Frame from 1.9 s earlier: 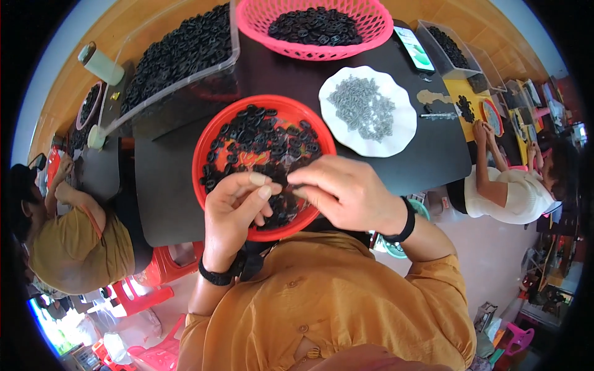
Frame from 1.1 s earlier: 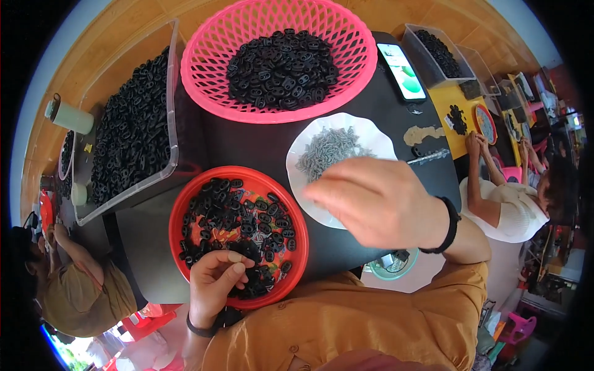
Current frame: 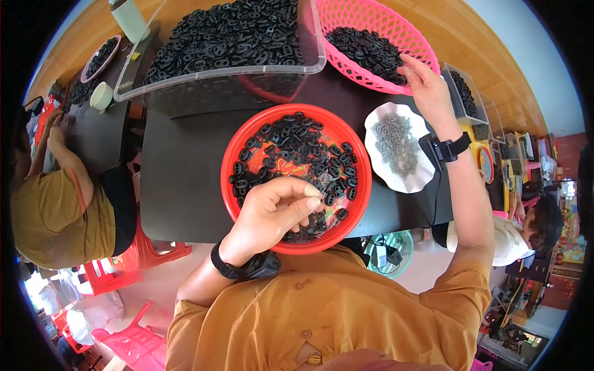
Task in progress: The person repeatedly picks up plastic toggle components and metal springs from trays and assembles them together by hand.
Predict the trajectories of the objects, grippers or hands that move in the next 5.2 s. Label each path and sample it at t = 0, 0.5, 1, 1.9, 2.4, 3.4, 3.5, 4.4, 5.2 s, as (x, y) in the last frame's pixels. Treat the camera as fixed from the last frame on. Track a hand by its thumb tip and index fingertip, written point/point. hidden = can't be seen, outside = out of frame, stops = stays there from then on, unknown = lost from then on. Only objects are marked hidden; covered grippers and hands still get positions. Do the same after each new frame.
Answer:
black plastic toggle plunger: hidden hidden hidden hidden (318, 175) (306, 204) (303, 206) (297, 211) (320, 182)
left hand: (313, 201)/(316, 198) (259, 164)/(266, 157) (271, 168)/(276, 160) (252, 163)/(252, 155) (273, 165)/(271, 156) (295, 202)/(304, 190) (293, 203)/(301, 193) (290, 204)/(296, 196) (283, 203)/(283, 190)
right hand: (409, 71)/(404, 57) (350, 152)/(344, 145) (335, 157)/(332, 152) (303, 169)/(302, 165) (332, 178)/(326, 172) (314, 208)/(313, 199) (312, 209)/(311, 200) (308, 207)/(306, 203) (328, 183)/(323, 170)

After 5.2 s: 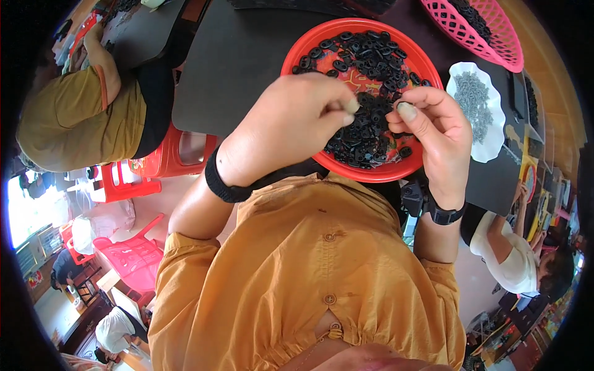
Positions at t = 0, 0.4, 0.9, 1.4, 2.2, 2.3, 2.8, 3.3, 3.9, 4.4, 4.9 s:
black plastic toggle plunger: (397, 105) (406, 109) (388, 110) (400, 105) (418, 117) (416, 115) (398, 119) (404, 114) (420, 109) (430, 120) (427, 119)
small metal spring: hidden hidden hidden hidden (413, 121) (410, 119) (390, 124) (394, 120) (414, 113) (424, 123) (422, 122)
black oval toggle housing: hidden (355, 120) (371, 116) (362, 117) hidden hidden hidden hidden hidden hidden hidden
black oval toggle housing: hidden hidden hidden hidden (366, 87) (376, 99) (385, 115) (372, 111) hidden hidden hidden
left hand: (348, 116)/(351, 102) (351, 130)/(358, 115) (363, 120)/(365, 107) (350, 116)/(350, 104) (361, 88)/(361, 77) (371, 101)/(371, 89) (381, 119)/(385, 112) (364, 104)/(375, 97) (371, 89)/(378, 73) (362, 84)/(376, 75) (394, 64)/(392, 53)
right hand: (406, 108)/(403, 94) (415, 116)/(413, 98) (398, 119)/(393, 105) (407, 114)/(403, 98) (427, 124)/(424, 107) (424, 123)/(420, 108) (408, 125)/(402, 108) (412, 120)/(406, 103) (426, 116)/(422, 100) (436, 125)/(432, 110) (433, 126)/(429, 110)

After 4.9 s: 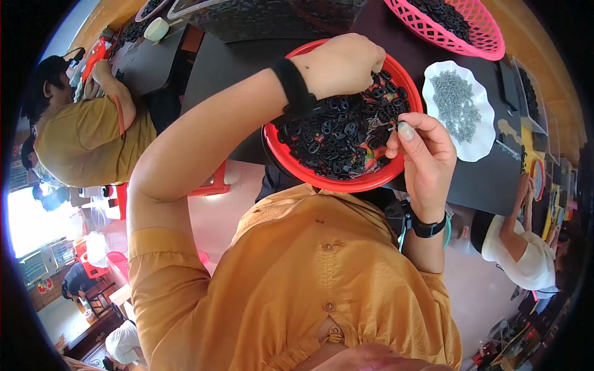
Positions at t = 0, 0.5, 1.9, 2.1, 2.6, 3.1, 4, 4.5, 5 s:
black plastic toggle plunger: (400, 124) (403, 120) (350, 112) (354, 111) (353, 117) (342, 124) hidden hidden hidden
small metal spring: (394, 128) (396, 124) (342, 119) (346, 117) hidden hidden hidden hidden hidden
left hand: (370, 77)/(369, 67) (356, 75)/(358, 66) (338, 130)/(345, 112) (336, 134)/(343, 117) (329, 131)/(333, 117) (330, 133)/(333, 116) (327, 120)/(319, 110) (328, 125)/(318, 123) (336, 123)/(338, 114)
right hand: (406, 130)/(402, 116) (408, 125)/(404, 110) (358, 120)/(353, 102) (362, 118)/(357, 101) (363, 120)/(357, 106) (352, 126)/(346, 113) (342, 136)/(339, 105) (347, 139)/(343, 116) (387, 114)/(390, 92)

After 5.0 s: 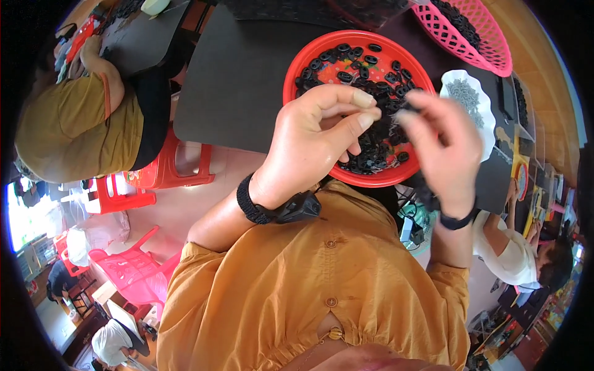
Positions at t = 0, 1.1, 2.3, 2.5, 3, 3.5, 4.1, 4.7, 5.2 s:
left hand: (365, 119)/(366, 111) (329, 111)/(337, 102) (366, 104)/(368, 94) (383, 93)/(383, 77) (354, 95)/(355, 83) (352, 106)/(357, 92) (350, 102)/(355, 89) (361, 113)/(366, 99) (376, 134)/(380, 112)
right hand: (413, 116)/(420, 96) (360, 124)/(363, 114) (398, 84)/(395, 82) (405, 92)/(392, 89) (384, 148)/(384, 145) (382, 144)/(385, 141) (377, 140)/(378, 137) (401, 133)/(396, 123) (400, 133)/(390, 125)

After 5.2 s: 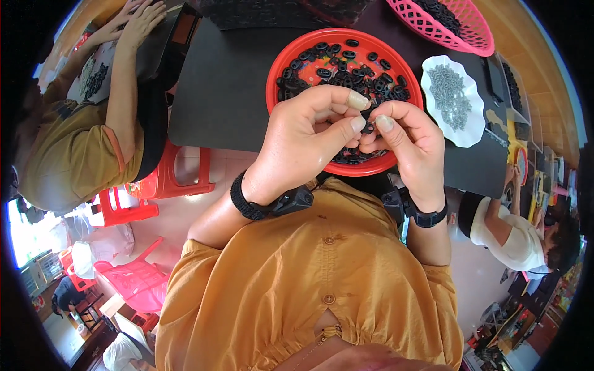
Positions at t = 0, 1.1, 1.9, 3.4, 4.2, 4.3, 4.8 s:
black plastic toggle plunger: (369, 127) (387, 116) (408, 115) (369, 107) (365, 98) (374, 100) (361, 117)
small metal spring: hidden hidden (402, 117) (364, 114) (359, 102) (367, 107) hidden
black oval toggle housing: hidden hidden (358, 67) (359, 120) (359, 113) (361, 115) (359, 127)
left hand: (358, 122)/(361, 101) (353, 101)/(357, 89) (355, 71)/(356, 55) (346, 117)/(349, 103) (349, 116)/(352, 92) (348, 118)/(349, 91) (348, 131)/(348, 96)
right hand: (383, 119)/(373, 113) (395, 118)/(390, 109) (413, 116)/(406, 101) (378, 113)/(376, 94) (373, 106)/(374, 87) (380, 107)/(379, 86) (370, 119)/(364, 105)

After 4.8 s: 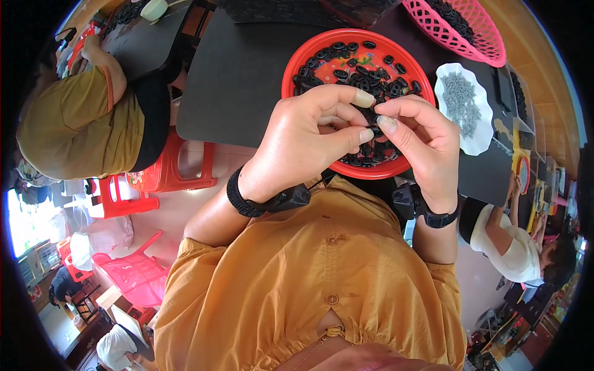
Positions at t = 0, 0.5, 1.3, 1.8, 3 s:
left hand: (364, 134)/(365, 98) (361, 133)/(363, 98) (356, 123)/(360, 97) stops
right hand: (387, 123)/(381, 108) (381, 124)/(377, 113) (378, 124)/(373, 108) (367, 134)/(370, 106) (369, 136)/(375, 103)

